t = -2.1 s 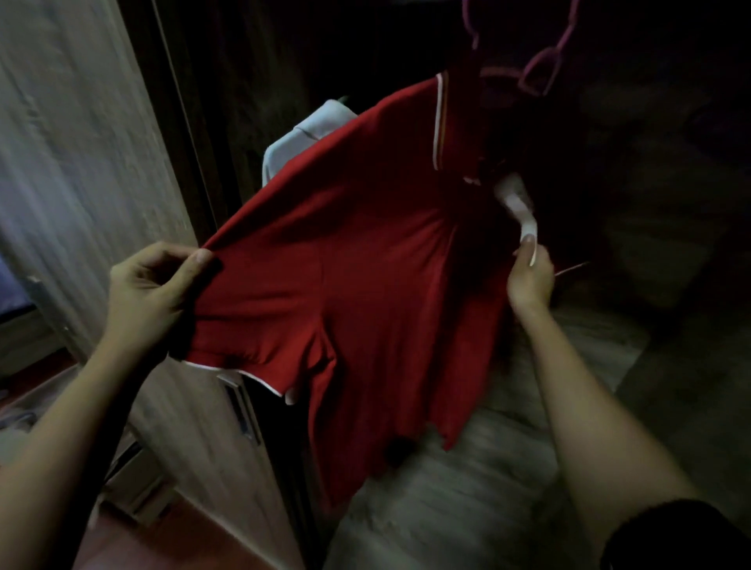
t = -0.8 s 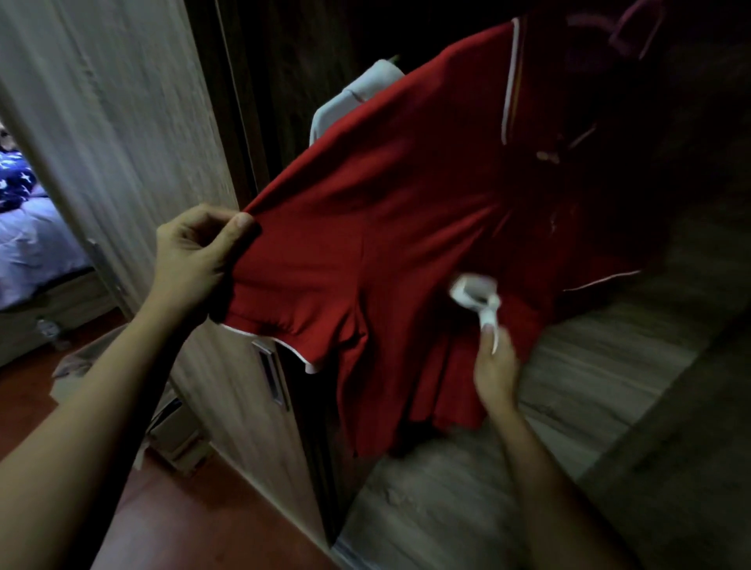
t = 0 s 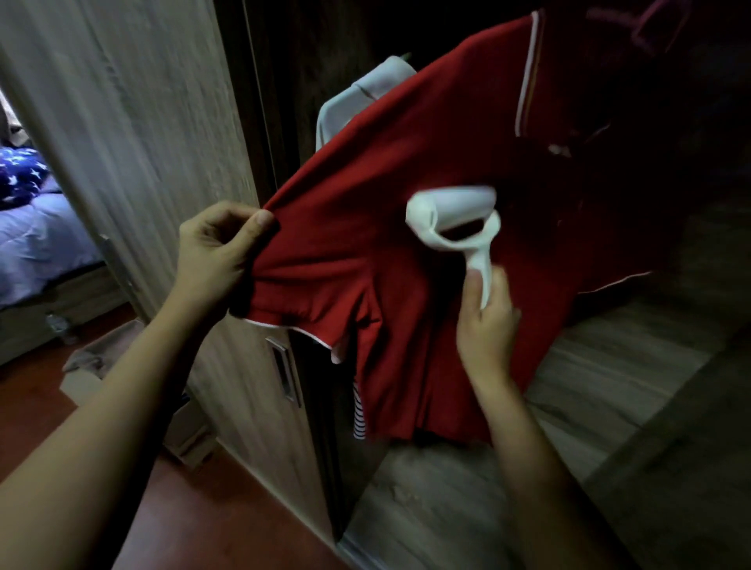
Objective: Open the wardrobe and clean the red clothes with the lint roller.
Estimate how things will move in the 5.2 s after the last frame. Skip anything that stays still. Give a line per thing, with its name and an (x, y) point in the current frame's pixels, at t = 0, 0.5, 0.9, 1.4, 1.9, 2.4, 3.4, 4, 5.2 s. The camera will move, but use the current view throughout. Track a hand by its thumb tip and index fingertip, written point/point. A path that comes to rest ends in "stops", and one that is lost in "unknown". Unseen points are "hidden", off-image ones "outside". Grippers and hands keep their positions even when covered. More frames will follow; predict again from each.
white lint roller: (461, 229) (402, 391) (425, 322) (336, 302) (433, 250) (444, 290) (445, 337) (580, 494) hidden
red polo shirt with white trim: (452, 259) (456, 240) (467, 236) (462, 241) (462, 267) (473, 233) (473, 237) (559, 323) (559, 323)
left hand: (269, 211)/(275, 221) (269, 211)/(270, 218) (270, 213)/(270, 221) (271, 214)/(274, 222) (271, 213)/(275, 220) (273, 213)/(278, 219) (288, 232)/(285, 238) (415, 460)/(426, 417) unknown
right hand: (476, 270)/(469, 281) (410, 414)/(422, 421) (445, 340)/(445, 351) (358, 352)/(359, 359) (436, 317)/(437, 324) (461, 335)/(464, 339) (456, 378)/(463, 383) outside unknown

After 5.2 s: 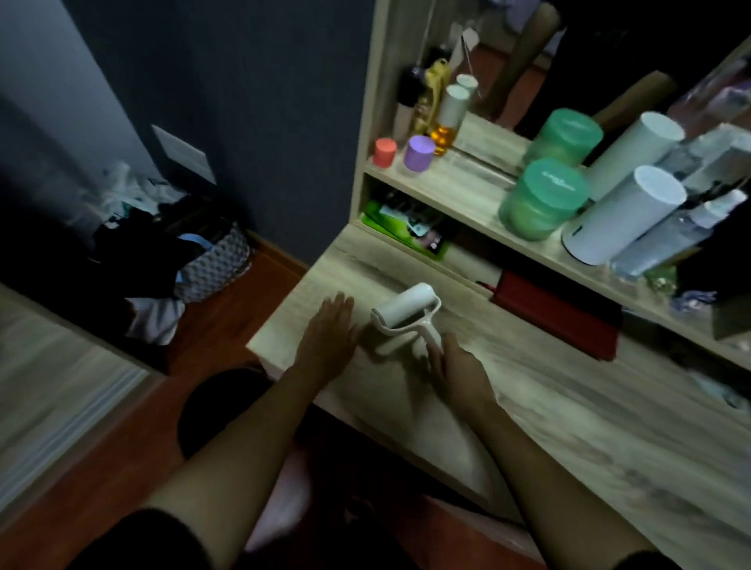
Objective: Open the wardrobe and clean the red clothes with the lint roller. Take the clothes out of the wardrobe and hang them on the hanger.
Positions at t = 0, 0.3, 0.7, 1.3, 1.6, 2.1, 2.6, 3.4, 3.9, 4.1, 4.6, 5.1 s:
white lint roller: (410, 315) (427, 314) (430, 312) hidden hidden hidden hidden hidden hidden hidden hidden hidden
left hand: (358, 324)/(345, 296) (385, 327)/(369, 297) (381, 322)/(365, 291) outside unknown
right hand: (429, 346)/(439, 342) (450, 347)/(459, 338) (447, 340)/(457, 327) outside unknown

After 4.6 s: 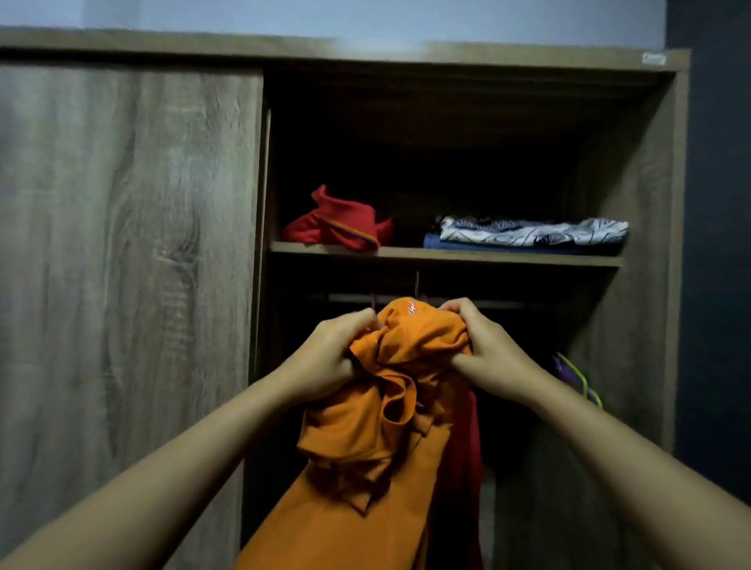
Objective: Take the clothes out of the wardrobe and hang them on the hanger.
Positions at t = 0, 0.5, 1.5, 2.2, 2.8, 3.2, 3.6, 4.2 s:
orange T-shirt: (375, 423) (436, 508) outside outside outside outside outside outside
left hand: (377, 361)/(384, 338) (359, 420)/(373, 401) (428, 497)/(417, 464) (296, 484)/(320, 483) (343, 495)/(362, 464) (344, 501)/(373, 504) (440, 566)/(458, 561) (547, 364)/(550, 382)
right hand: (437, 354)/(432, 315) (452, 428)/(462, 432) (445, 533)/(453, 474) (438, 509)/(438, 509) (509, 540)/(477, 543) (559, 529)/(541, 541) (591, 560)/(572, 538) (612, 486)/(582, 443)

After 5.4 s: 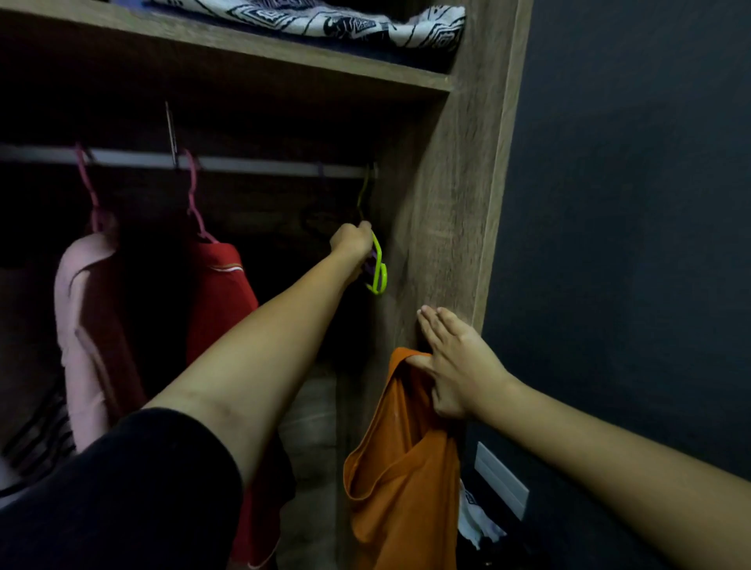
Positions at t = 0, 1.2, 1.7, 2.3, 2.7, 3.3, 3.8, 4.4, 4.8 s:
orange T-shirt: (405, 482) (396, 539) outside outside outside outside outside outside outside
purple hanger: (370, 256) (289, 342) (98, 466) outside outside outside outside outside outside
left hand: (368, 222)/(368, 243) (274, 367)/(279, 382) outside outside outside outside outside outside outside
right hand: (416, 382)/(388, 341) (414, 385)/(396, 342) (383, 386)/(378, 337) (335, 420)/(336, 338) outside/(174, 465) outside/(220, 476) outside/(256, 509) outside (279, 540)/(277, 464)

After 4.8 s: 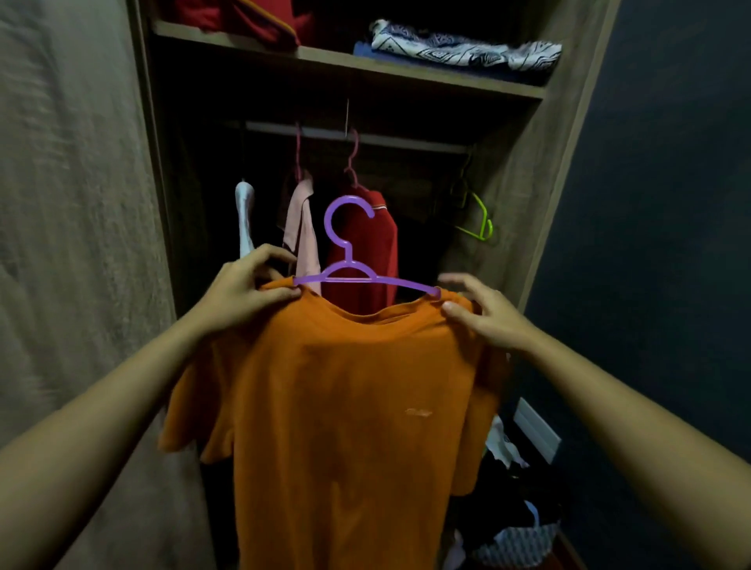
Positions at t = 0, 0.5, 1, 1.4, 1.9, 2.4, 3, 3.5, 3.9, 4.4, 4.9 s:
red polo shirt with white trim: (367, 253) (367, 253) (367, 253) (367, 253) (367, 253) (379, 255) (365, 256) (371, 253) (358, 208) stops
orange T-shirt: (346, 423) (333, 410) (330, 409) (352, 406) (396, 377) (440, 306) (410, 278) (410, 273) (427, 190) stops
purple hanger: (350, 276) (352, 261) (354, 259) (386, 255) (444, 225) (432, 189) (408, 143) (404, 149) hidden hidden hidden
red shirt with yellow-striped collar: (241, 20) (241, 20) (241, 20) (241, 20) (241, 20) (241, 20) (241, 20) (241, 20) (241, 20) outside (302, 0)
left hand: (298, 293)/(300, 264) (252, 255)/(265, 264) (252, 276)/(257, 288) (311, 273)/(303, 280) (408, 246)/(391, 255) (393, 198)/(348, 183) (362, 210)/(340, 196) (365, 211)/(345, 197) (353, 87)/(348, 60) (295, 16)/outside (293, 31)/outside
right hand: (440, 302)/(433, 284) (448, 281)/(435, 291) (442, 266)/(428, 282) (427, 281)/(430, 245) (417, 245)/(416, 246) (428, 213)/(418, 211) (406, 179)/(403, 174) (399, 190)/(401, 188) (395, 144)/(398, 132) (369, 97)/(388, 38) (369, 99)/(386, 40)

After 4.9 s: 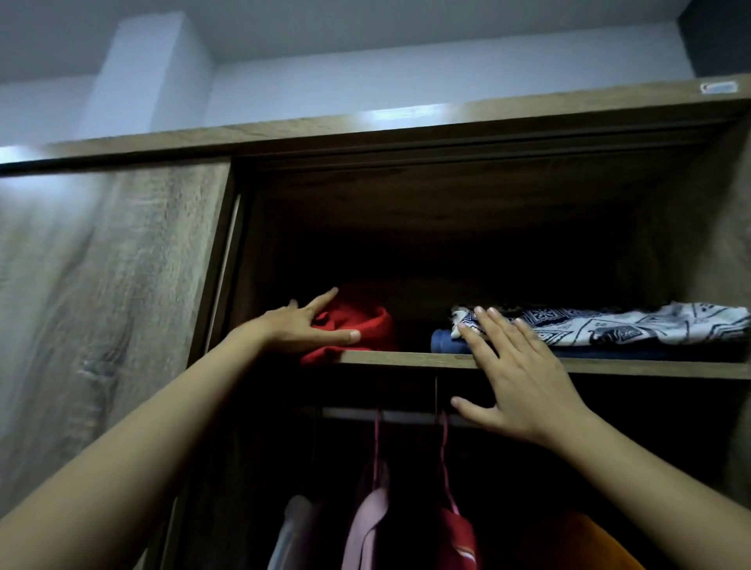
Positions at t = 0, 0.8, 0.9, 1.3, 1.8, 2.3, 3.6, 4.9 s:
red shirt with yellow-striped collar: (349, 326) (351, 424) (355, 567) outside hidden hidden hidden hidden
lime green hanger: outside outside outside outside outside outside outside (704, 533)
left hand: (358, 337)/(340, 297) (303, 458)/(330, 407) (292, 560)/(333, 491) outside outside outside outside outside/(733, 550)
right hand: (453, 398)/(468, 328) (385, 422)/(412, 358) (401, 514)/(410, 463) outside outside unknown

